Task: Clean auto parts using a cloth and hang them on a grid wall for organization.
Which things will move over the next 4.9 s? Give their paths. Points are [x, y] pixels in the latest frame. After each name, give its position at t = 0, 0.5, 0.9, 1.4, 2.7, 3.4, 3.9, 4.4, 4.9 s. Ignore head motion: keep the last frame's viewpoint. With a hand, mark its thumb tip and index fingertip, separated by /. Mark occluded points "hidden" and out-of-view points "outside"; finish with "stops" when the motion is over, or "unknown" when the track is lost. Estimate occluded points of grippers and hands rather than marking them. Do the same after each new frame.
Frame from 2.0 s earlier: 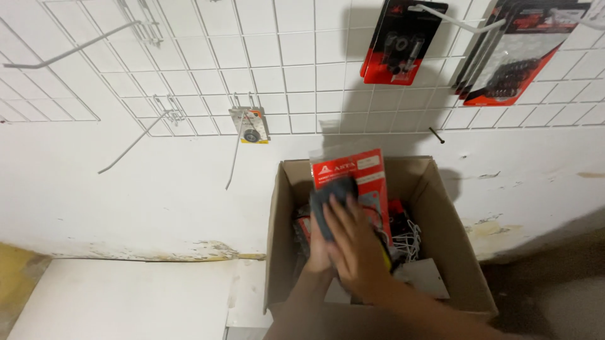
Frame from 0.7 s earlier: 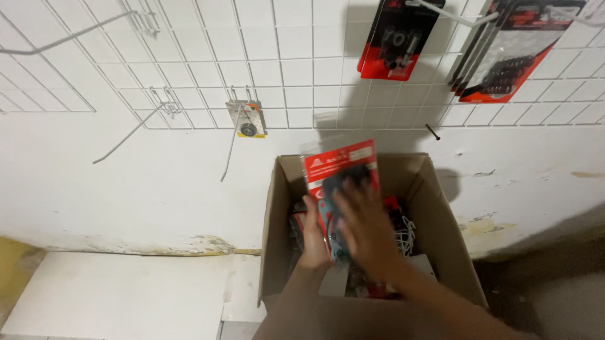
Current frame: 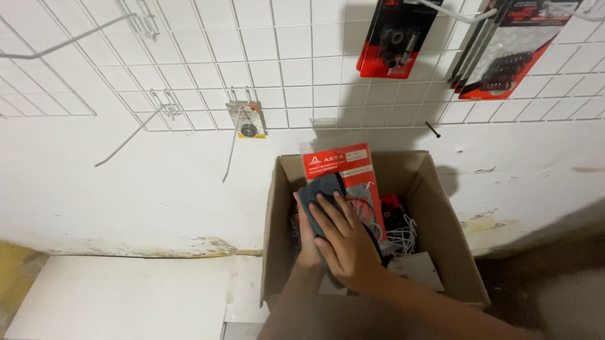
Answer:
red ASTA gasket packet: [346, 200] [329, 197] [315, 191] [316, 191] [254, 208] [146, 214] [120, 195] [124, 188] [124, 184]
dark gray cloth with yellow patch: [327, 208] [366, 220] [391, 213] [417, 142] [411, 145] stops
left hand: [322, 230]/[327, 201] [311, 201]/[326, 190] [304, 194]/[315, 181] [307, 196]/[315, 189] [212, 199]/[206, 190] [98, 189]/[100, 190] [73, 170]/[75, 175] [74, 165]/[78, 169] [79, 165]/[85, 166]
right hand: [320, 213]/[310, 185] [364, 213]/[370, 184] [391, 203]/[388, 192] [427, 130]/[435, 128] [295, 181]/[284, 169] [176, 194]/[166, 164] [144, 174]/[125, 163] [150, 168]/[129, 157] [150, 166]/[129, 156]

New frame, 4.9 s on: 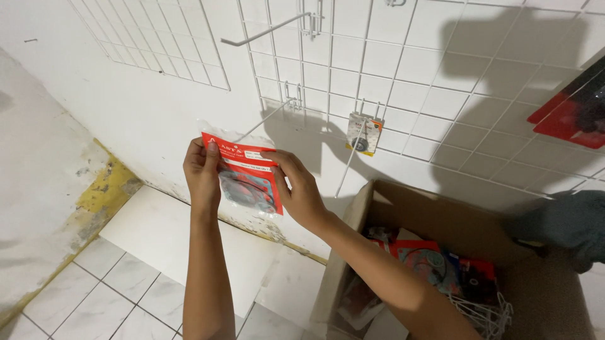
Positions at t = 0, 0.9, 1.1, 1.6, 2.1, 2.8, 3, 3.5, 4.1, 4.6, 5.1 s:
red ASTA gasket packet: [245, 174] [245, 174] [245, 176] [247, 173] [250, 190] [246, 181] stops
left hand: [213, 142]/[216, 144] [213, 140]/[216, 144] [212, 140]/[215, 143] [215, 143]/[214, 145] [231, 158]/[215, 155] [224, 147]/[208, 148] [220, 146]/[209, 148] [228, 148]/[217, 149] stops
right hand: [275, 167]/[262, 153] [272, 169]/[259, 152] [272, 170]/[259, 153] [276, 173]/[265, 154] [281, 175]/[267, 155] [274, 172]/[260, 152] [274, 172]/[258, 152] [274, 175]/[262, 153] [269, 170]/[259, 151] [268, 167]/[276, 145] [268, 167]/[277, 146]

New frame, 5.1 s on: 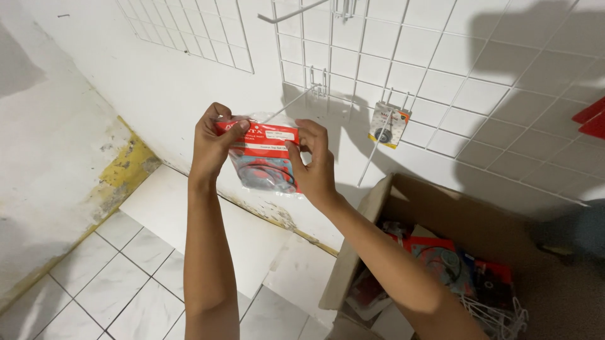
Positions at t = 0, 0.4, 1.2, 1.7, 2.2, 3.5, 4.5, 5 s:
red ASTA gasket packet: [264, 155] [265, 157] [267, 157] [290, 224] [388, 260] [259, 166] [258, 159] [279, 150]
left hand: [250, 122]/[231, 121] [255, 125]/[234, 123] [257, 132]/[230, 126] [289, 208]/[270, 176] [380, 238]/[354, 206] [252, 126]/[230, 115] [241, 128]/[242, 116] [269, 120]/[266, 103]
right hand: [288, 143]/[298, 122] [291, 143]/[303, 120] [283, 143]/[288, 134] [313, 214]/[314, 193] [398, 238]/[397, 230] [265, 130]/[267, 126] [262, 128]/[259, 122] [284, 124]/[290, 113]

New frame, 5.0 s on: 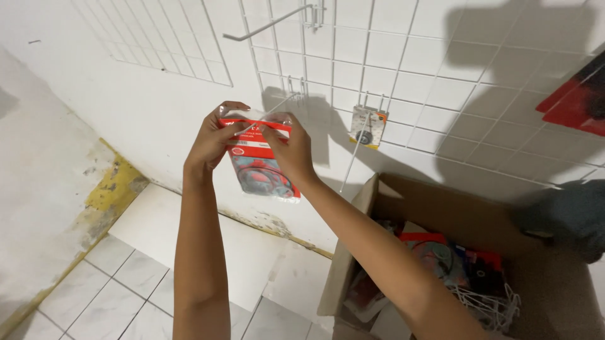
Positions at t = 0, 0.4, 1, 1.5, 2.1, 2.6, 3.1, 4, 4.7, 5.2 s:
red ASTA gasket packet: [261, 156] [280, 135] [301, 108] [310, 112] stops
dark gray cloth with yellow patch: [565, 215] [565, 215] [565, 215] [565, 215] [603, 211] [540, 257] [475, 304] [475, 236] [465, 233] [460, 235]
black and red auto part pack: [483, 271] [483, 271] [483, 271] [483, 271] [483, 271] [480, 265] [477, 260] [480, 233] [459, 233] [452, 259]
left hand: [248, 128]/[245, 110] [265, 105]/[253, 96] [285, 89]/[262, 86] [352, 178]/[330, 168] [454, 291]/[449, 272] [410, 278]/[407, 269] [422, 280]/[420, 269] [462, 198]/[480, 219] [443, 212]/[455, 230] [427, 237]/[456, 242]
right hand: [264, 130]/[269, 119] [297, 141]/[303, 121] [327, 171]/[330, 138] [469, 210]/[466, 194] [597, 223]/[586, 206] [565, 247]/[554, 239] [495, 275]/[497, 269] [453, 245]/[470, 213] [452, 244]/[471, 222] [464, 266]/[469, 225]

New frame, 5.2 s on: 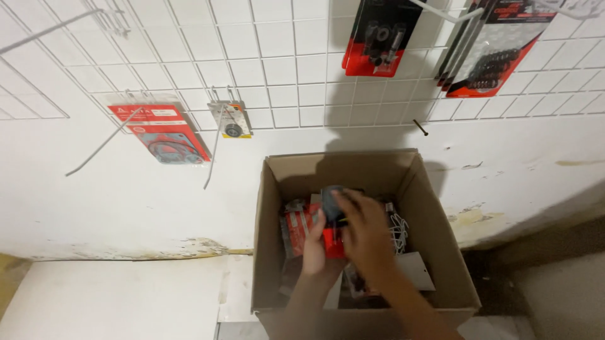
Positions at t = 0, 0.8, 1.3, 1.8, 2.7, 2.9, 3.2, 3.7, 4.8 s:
dark gray cloth with yellow patch: [337, 203] [353, 210] [359, 214] [355, 235] [368, 211] [370, 240] [368, 211] [371, 254] [340, 232]
black and red auto part pack: [341, 225] [348, 239] [348, 233] [349, 230] [352, 235] [338, 224] [350, 231] [329, 225] [333, 226]
left hand: [317, 215]/[342, 209] [328, 225]/[354, 221] [326, 222]/[351, 217] [322, 219]/[341, 213] [328, 222]/[353, 219] [312, 215]/[337, 211] [320, 213]/[350, 218] [303, 217]/[337, 207] [310, 219]/[341, 214]
right hand: [350, 227]/[336, 193] [367, 235]/[346, 204] [375, 242]/[350, 217] [366, 270]/[342, 242] [376, 236]/[359, 209] [380, 266]/[361, 239] [381, 232]/[357, 208] [355, 278]/[367, 232] [327, 259]/[345, 217]

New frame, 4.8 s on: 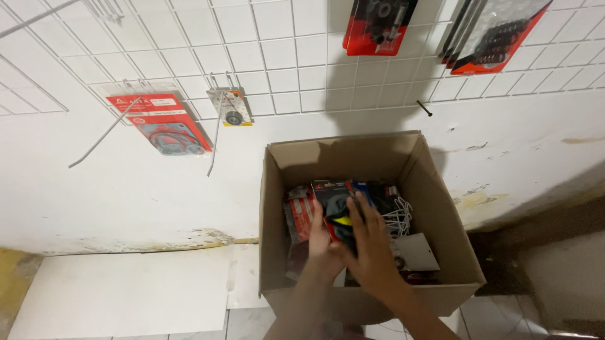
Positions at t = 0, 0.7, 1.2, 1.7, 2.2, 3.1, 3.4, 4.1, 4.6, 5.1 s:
dark gray cloth with yellow patch: [344, 215] [341, 232] [372, 202] [349, 222] [348, 213] [340, 202] [342, 205] [362, 209] [361, 222] [379, 195]
black and red auto part pack: [337, 210] [329, 204] [345, 212] [349, 209] [350, 220] [347, 220] [350, 219] stops
left hand: [314, 203]/[344, 197] [302, 204]/[340, 192] [319, 202]/[342, 194] [321, 202]/[351, 206] [314, 201]/[348, 205] [331, 213]/[346, 204] [331, 211]/[351, 204] [331, 207]/[356, 202] [325, 204]/[350, 200] [331, 189]/[341, 195]
right hand: [331, 243]/[349, 200] [356, 251]/[338, 228] [382, 221]/[377, 190] [369, 249]/[341, 226] [352, 235]/[340, 215] [357, 225]/[337, 193] [365, 230]/[345, 195] [379, 236]/[357, 203] [378, 252]/[358, 217] [393, 220]/[375, 187]

